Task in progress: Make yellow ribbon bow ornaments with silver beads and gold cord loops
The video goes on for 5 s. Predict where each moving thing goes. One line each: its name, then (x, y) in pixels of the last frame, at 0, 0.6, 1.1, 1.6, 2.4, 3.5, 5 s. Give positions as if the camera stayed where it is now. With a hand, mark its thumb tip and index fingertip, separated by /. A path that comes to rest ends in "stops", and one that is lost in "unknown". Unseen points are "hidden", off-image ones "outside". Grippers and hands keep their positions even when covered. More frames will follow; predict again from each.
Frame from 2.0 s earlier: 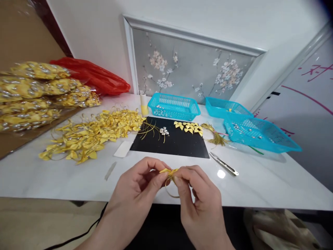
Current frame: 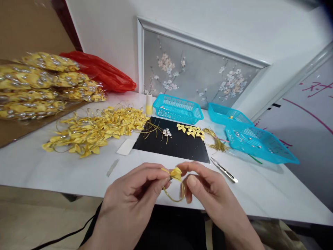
yellow ribbon bow with silver bead: (174, 174) (165, 172) (170, 173) (171, 173) (169, 174) stops
gold cord loop: (174, 200) (167, 194) (161, 187) (172, 197) (169, 194) (171, 197) (167, 194)
left hand: (165, 177)/(172, 183) (162, 178)/(173, 179) (169, 170)/(167, 174) (169, 170)/(169, 176) (170, 173)/(168, 180) (167, 170)/(167, 177) (169, 176)/(169, 183)
right hand: (186, 177)/(177, 174) (171, 179)/(164, 186) (187, 195)/(170, 200) (190, 186)/(178, 181) (179, 174)/(173, 176) (183, 184)/(169, 177) (175, 176)/(167, 181)

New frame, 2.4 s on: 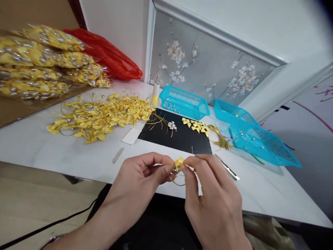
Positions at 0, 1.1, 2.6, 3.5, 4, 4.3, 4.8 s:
gold cord loop: (178, 184) (179, 187) (176, 183) (176, 191) (174, 184) (172, 182) (172, 181)
right hand: (189, 166)/(183, 167) (193, 175)/(179, 167) (184, 167)/(175, 172) (240, 170)/(255, 168) (191, 179)/(183, 180) (191, 178)/(181, 179) (191, 179)/(179, 178)

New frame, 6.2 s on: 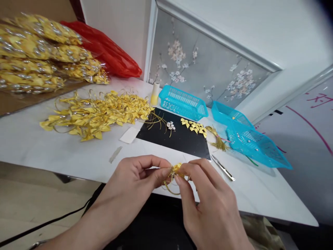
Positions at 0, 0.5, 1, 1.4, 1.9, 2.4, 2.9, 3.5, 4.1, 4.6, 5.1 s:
gold cord loop: (172, 192) (169, 189) (168, 190) (168, 187) (169, 186) (169, 187) (168, 186) (167, 186) (168, 188) (170, 194) (171, 191)
left hand: (180, 166)/(178, 171) (177, 171)/(174, 177) (178, 167)/(178, 173) (176, 169)/(177, 168) (177, 169)/(178, 170) (176, 169)/(177, 171) (175, 168)/(176, 179) (174, 168)/(171, 181) (173, 170)/(175, 184) (171, 174)/(175, 176) (173, 172)/(172, 182)
right hand: (184, 173)/(176, 173) (180, 174)/(171, 174) (182, 171)/(174, 180) (182, 170)/(173, 178) (181, 171)/(173, 177) (182, 171)/(173, 177) (181, 172)/(171, 174) (180, 172)/(170, 175) (180, 173)/(169, 176) (182, 172)/(174, 180) (182, 171)/(171, 178)

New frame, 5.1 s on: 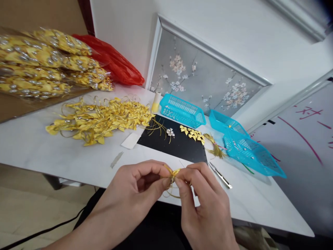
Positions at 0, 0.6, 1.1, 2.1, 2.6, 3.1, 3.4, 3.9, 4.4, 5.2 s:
yellow ribbon bow with silver bead: (174, 173) (172, 176) (169, 177) (168, 183) (172, 182) (172, 177) (171, 175) (171, 171) stops
gold cord loop: (173, 195) (174, 195) (173, 197) (175, 196) (175, 195) (174, 197) (174, 199) (172, 186) (171, 183) (166, 183)
left hand: (176, 177)/(174, 186) (176, 177)/(175, 181) (179, 179)/(173, 182) (173, 181)/(171, 190) (174, 175)/(172, 189) (172, 177)/(169, 193) (171, 176)/(167, 188) (173, 169)/(171, 173) (173, 166)/(170, 171) (168, 171)/(164, 175)
right hand: (183, 176)/(174, 182) (184, 181)/(173, 183) (182, 181)/(170, 185) (186, 182)/(171, 188) (183, 182)/(171, 188) (182, 181)/(174, 184) (188, 178)/(179, 174) (188, 186)/(175, 182) (187, 186)/(173, 178) (185, 183)/(173, 180)

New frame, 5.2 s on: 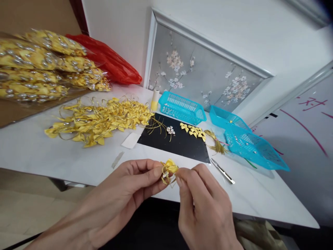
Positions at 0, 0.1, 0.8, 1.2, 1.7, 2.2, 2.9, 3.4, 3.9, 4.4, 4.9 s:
yellow ribbon bow with silver bead: (170, 169) (170, 168) (167, 170) (167, 173) (167, 176) (166, 177) (164, 177) (171, 180) (167, 177) (162, 166) (168, 161)
gold cord loop: (166, 182) (166, 182) (165, 182) (165, 186) (164, 189) (164, 191) (161, 194) (166, 196) (161, 207) (162, 194) (159, 181)
left hand: (168, 169)/(164, 174) (168, 169)/(164, 174) (164, 172)/(160, 173) (166, 173)/(162, 177) (167, 175)/(161, 181) (167, 176)/(163, 184) (173, 178)/(163, 180) (173, 177)/(166, 192) (167, 172)/(159, 188) (167, 165)/(162, 176) (166, 164)/(165, 170)
right hand: (186, 181)/(173, 178) (186, 180)/(173, 179) (182, 180)/(171, 181) (182, 180)/(172, 184) (183, 181)/(172, 185) (183, 180)/(172, 186) (181, 180)/(169, 184) (183, 181)/(175, 191) (186, 181)/(173, 182) (175, 177)/(169, 163) (182, 211)/(174, 211)

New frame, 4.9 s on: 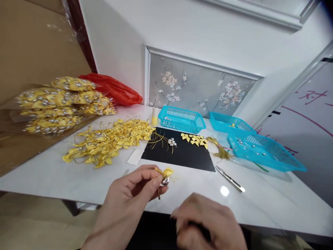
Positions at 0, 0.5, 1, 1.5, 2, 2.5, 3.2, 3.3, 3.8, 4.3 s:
yellow ribbon bow with silver bead: (166, 175) (171, 184) (170, 183) (168, 179) (167, 176) (163, 168) (167, 173) (166, 172) (172, 180) (174, 176)
gold cord loop: (159, 194) (162, 208) (169, 216) (167, 206) (171, 209) (170, 190) (182, 216) (181, 212) (183, 216) (192, 210)
left hand: (165, 178)/(164, 183) (168, 183)/(169, 192) (169, 181)/(167, 191) (165, 179)/(168, 186) (164, 177)/(166, 185) (160, 172)/(162, 177) (165, 176)/(170, 179) (163, 174)/(168, 175) (172, 181)/(171, 183) (174, 179)/(175, 174)
right hand: (180, 222)/(173, 223) (183, 181)/(181, 190) (192, 187)/(189, 191) (172, 224)/(167, 228) (191, 201)/(187, 206) (173, 194)/(160, 201) (188, 192)/(180, 201) (189, 196)/(181, 200) (193, 185)/(190, 194) (202, 186)/(200, 194)

